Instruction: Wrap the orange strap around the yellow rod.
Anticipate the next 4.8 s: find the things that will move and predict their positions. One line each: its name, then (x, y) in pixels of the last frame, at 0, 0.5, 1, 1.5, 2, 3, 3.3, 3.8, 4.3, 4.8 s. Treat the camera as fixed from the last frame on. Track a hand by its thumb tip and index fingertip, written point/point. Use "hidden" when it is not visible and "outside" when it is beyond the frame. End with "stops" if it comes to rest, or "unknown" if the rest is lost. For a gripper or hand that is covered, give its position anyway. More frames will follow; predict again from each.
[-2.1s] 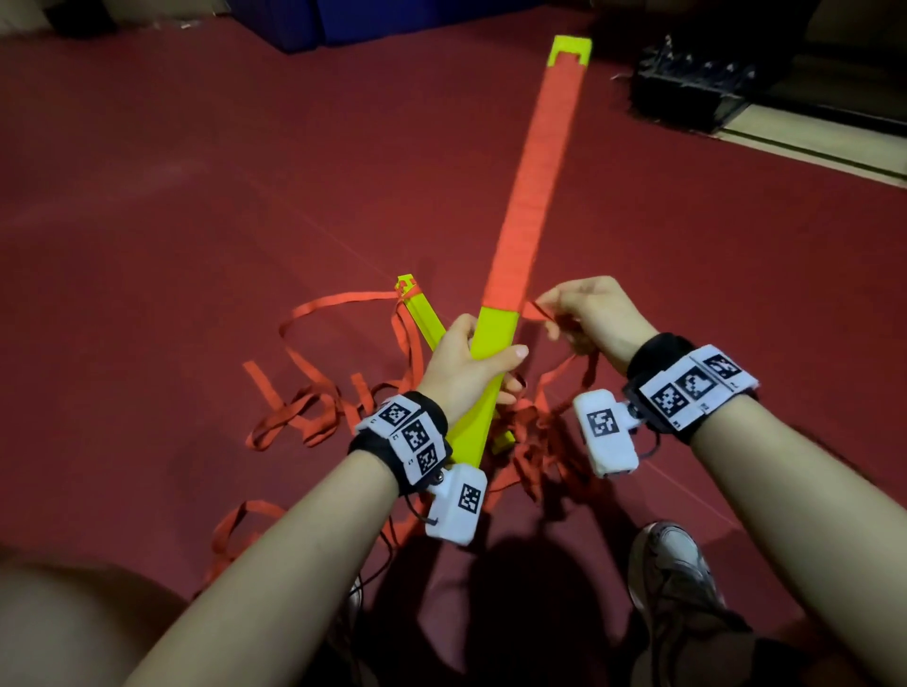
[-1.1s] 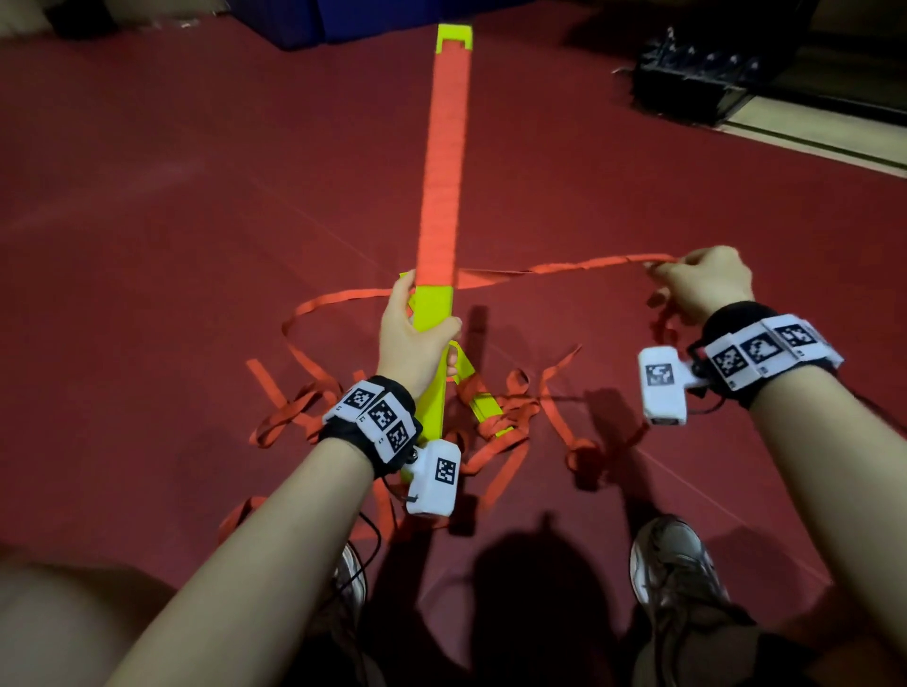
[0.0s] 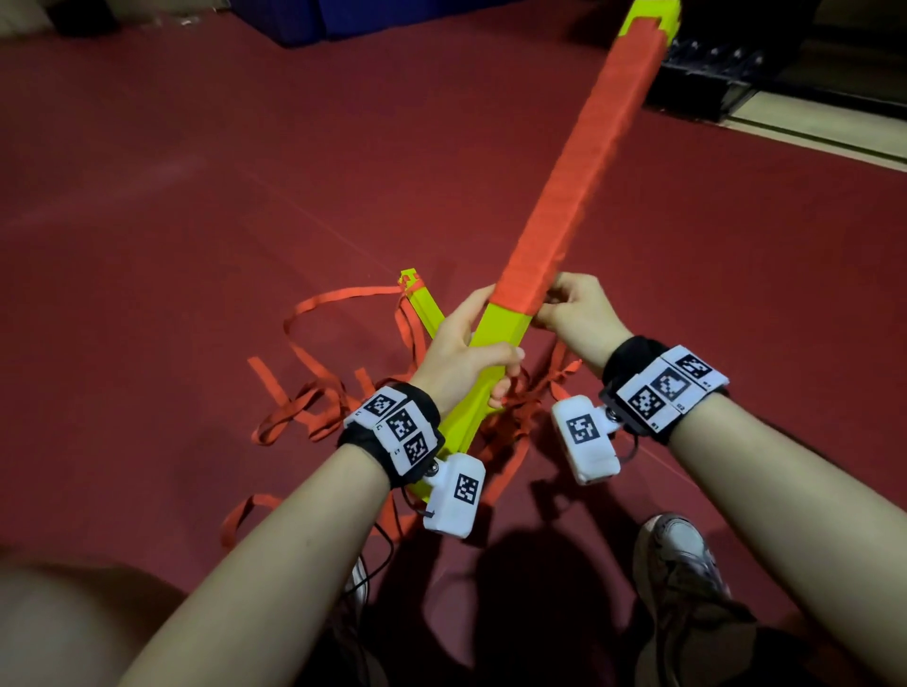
yellow rod with orange wrapping: (536, 259) (521, 258) (528, 256) (560, 242) (535, 259) (526, 245) (525, 225) (542, 264) (590, 239) (525, 273)
orange strap: (556, 354) (543, 305) (557, 360) (557, 363) (556, 359) (539, 296) (546, 288) (557, 362) (562, 358) (561, 373)
left hand: (518, 358)/(516, 294) (511, 345)/(502, 288) (522, 334)/(502, 315) (553, 362)/(521, 341) (525, 348)/(476, 347) (524, 369)/(513, 379) (511, 357)/(497, 365) (520, 331)/(496, 363) (554, 367)/(541, 370) (514, 348)/(474, 347)
right hand: (529, 318)/(515, 302) (553, 307)/(539, 310) (525, 299)/(539, 321) (523, 298)/(550, 314) (519, 299)/(537, 324) (531, 294)/(548, 310) (560, 292)/(558, 301) (553, 322)/(558, 334) (554, 319)/(554, 335) (498, 306)/(535, 345)

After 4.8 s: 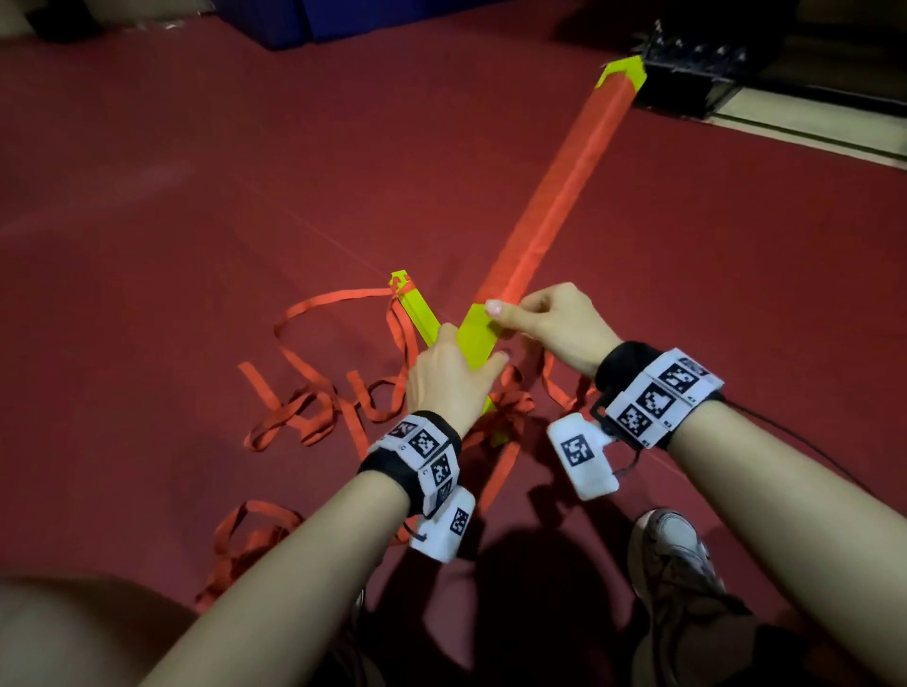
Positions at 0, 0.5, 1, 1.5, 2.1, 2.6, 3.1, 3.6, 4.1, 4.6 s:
yellow rod with orange wrapping: (513, 272) (525, 256) (521, 228) (523, 247) (457, 216) (493, 224) (532, 234) (538, 241) (533, 244) (538, 227)
orange strap: (550, 371) (545, 355) (536, 293) (535, 307) (591, 287) (584, 318) (563, 386) (569, 384) stops
left hand: (504, 347)/(464, 347) (537, 355)/(507, 322) (518, 352)/(510, 334) (514, 345)/(498, 286) (452, 322)/(435, 256) (477, 337)/(463, 272) (512, 350)/(498, 289) (520, 344)/(507, 305) (470, 356)/(470, 284) (529, 370)/(516, 338)
right hand: (486, 306)/(524, 344) (523, 283)/(535, 315) (552, 291)/(535, 289) (539, 322)/(535, 314) (646, 306)/(654, 313) (649, 274)/(624, 269) (515, 320)/(496, 295) (537, 297)/(549, 313) (496, 270)/(529, 314) (509, 309)/(543, 326)

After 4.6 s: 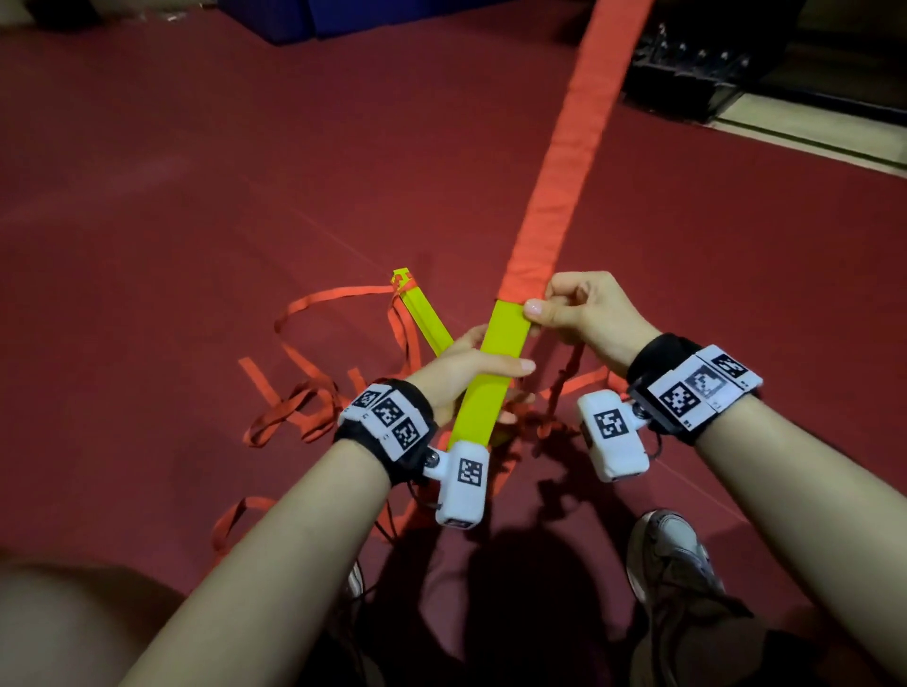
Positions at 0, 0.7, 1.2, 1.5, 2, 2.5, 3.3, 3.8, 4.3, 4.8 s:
yellow rod with orange wrapping: (547, 227) (531, 230) (476, 215) (500, 223) (522, 233) (532, 237) (507, 250) (514, 246) (537, 244) (562, 232)
orange strap: (581, 380) (560, 302) (619, 305) (645, 241) (687, 203) (574, 363) (574, 363) (537, 320) (602, 397) (591, 368)
left hand: (536, 369)/(522, 337) (516, 309)/(515, 299) (479, 300)/(461, 289) (494, 310)/(491, 304) (512, 319)/(511, 318) (516, 329)/(515, 327) (510, 321)/(510, 336) (515, 324)/(517, 334) (503, 331)/(481, 321) (537, 360)/(517, 351)
right hand: (517, 308)/(551, 325) (586, 297)/(578, 305) (657, 336)/(678, 343) (699, 247)/(691, 240) (799, 95)/(744, 130) (599, 324)/(564, 302) (562, 320)/(522, 288) (524, 320)/(534, 329) (511, 315)/(520, 324) (511, 310)/(532, 313)

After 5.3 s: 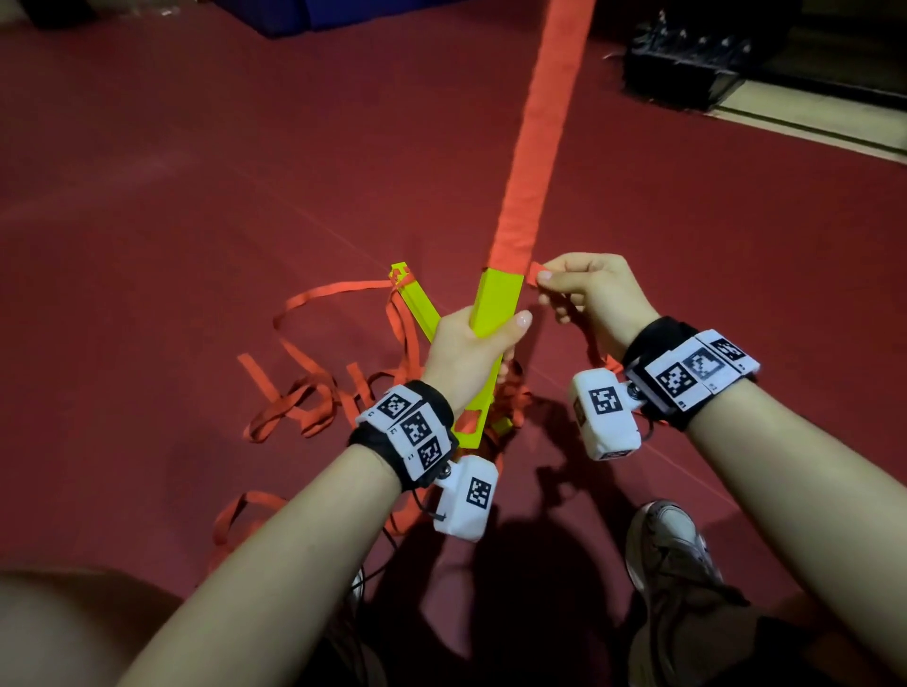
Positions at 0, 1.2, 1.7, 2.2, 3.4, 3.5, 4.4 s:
yellow rod with orange wrapping: (523, 210) (569, 228) (554, 218) (526, 231) (536, 236) (536, 239) (499, 229)
orange strap: (536, 275) (602, 357) (563, 335) (523, 311) (533, 315) (539, 315) (610, 214)
left hand: (524, 314)/(509, 337) (526, 316)/(490, 322) (512, 306)/(469, 306) (499, 317)/(449, 309) (515, 328)/(501, 322) (517, 306)/(508, 306) (479, 293)/(470, 288)
right hand: (538, 280)/(540, 287) (540, 305)/(546, 314) (528, 291)/(545, 296) (541, 323)/(511, 327) (537, 325)/(530, 336) (548, 329)/(537, 338) (647, 185)/(660, 161)

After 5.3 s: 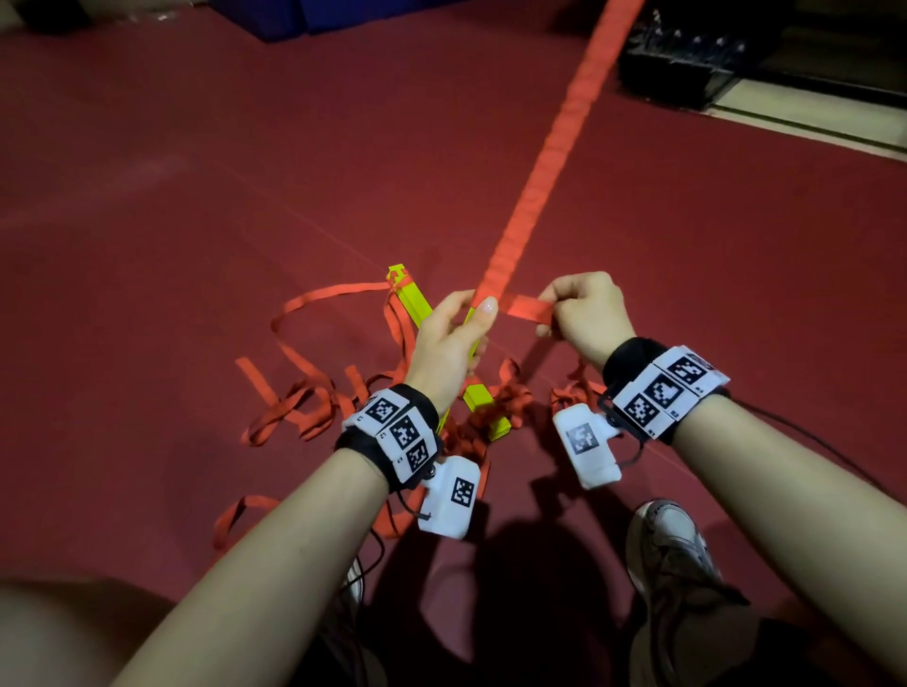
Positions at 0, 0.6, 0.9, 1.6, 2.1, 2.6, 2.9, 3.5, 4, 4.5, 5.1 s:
yellow rod with orange wrapping: (524, 224) (525, 267) (540, 240) (547, 245) (560, 211) (526, 230) (551, 218) (514, 208) (475, 202) (556, 222) (549, 227)
orange strap: (530, 309) (562, 403) (552, 375) (559, 389) (570, 367) (535, 299) (556, 287) (553, 268) (516, 276) (531, 288) (557, 284)
left hand: (491, 299)/(492, 306) (494, 337)/(469, 299) (520, 365)/(503, 347) (486, 355)/(466, 312) (531, 344)/(507, 336) (497, 367)/(486, 370) (503, 357)/(493, 356) (500, 332)/(479, 346) (478, 313)/(463, 328) (479, 337)/(456, 301) (524, 336)/(491, 320)
right hand: (570, 323)/(533, 320) (484, 309)/(527, 348) (514, 291)/(524, 316) (509, 291)/(516, 322) (526, 284)/(542, 307) (560, 297)/(555, 307) (585, 302)/(557, 302) (589, 294)/(567, 292) (561, 299)/(519, 296) (492, 277)/(515, 308) (516, 298)/(553, 298)

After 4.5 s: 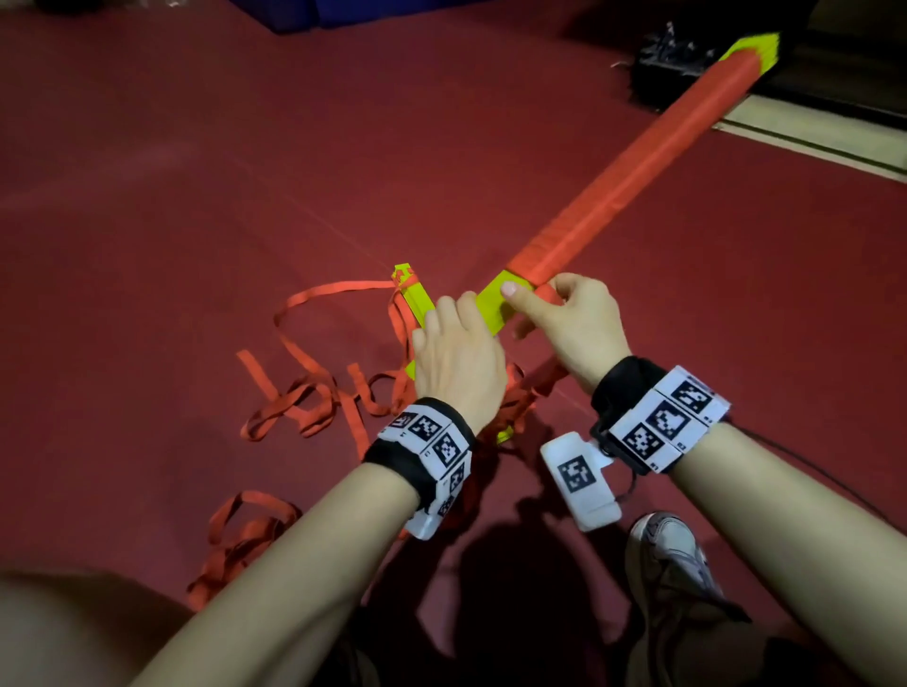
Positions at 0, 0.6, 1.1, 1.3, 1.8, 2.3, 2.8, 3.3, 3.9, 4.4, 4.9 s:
yellow rod with orange wrapping: (575, 229) (568, 234) (560, 241) (581, 272) (543, 231) (506, 243) (520, 261) (546, 255) (557, 248) (583, 233) (576, 226)
orange strap: (547, 295) (573, 292) (574, 380) (574, 388) (584, 371) (581, 277) (543, 418) (555, 330) (567, 389) (579, 375) (592, 340)
left hand: (491, 342)/(468, 304) (537, 343)/(504, 325) (498, 352)/(478, 329) (514, 384)/(493, 340) (534, 369)/(527, 318) (495, 369)/(491, 317) (507, 384)/(506, 335) (519, 388)/(522, 336) (505, 360)/(493, 295) (547, 368)/(519, 328) (527, 350)/(495, 357)
right hand: (509, 282)/(529, 315) (530, 304)/(569, 306) (514, 277)/(535, 324) (537, 288)/(574, 326) (526, 293)/(554, 328) (628, 262)/(627, 262) (571, 319)/(538, 293) (556, 323)/(553, 330) (501, 294)/(538, 328) (527, 306)/(548, 322) (542, 305)/(557, 310)

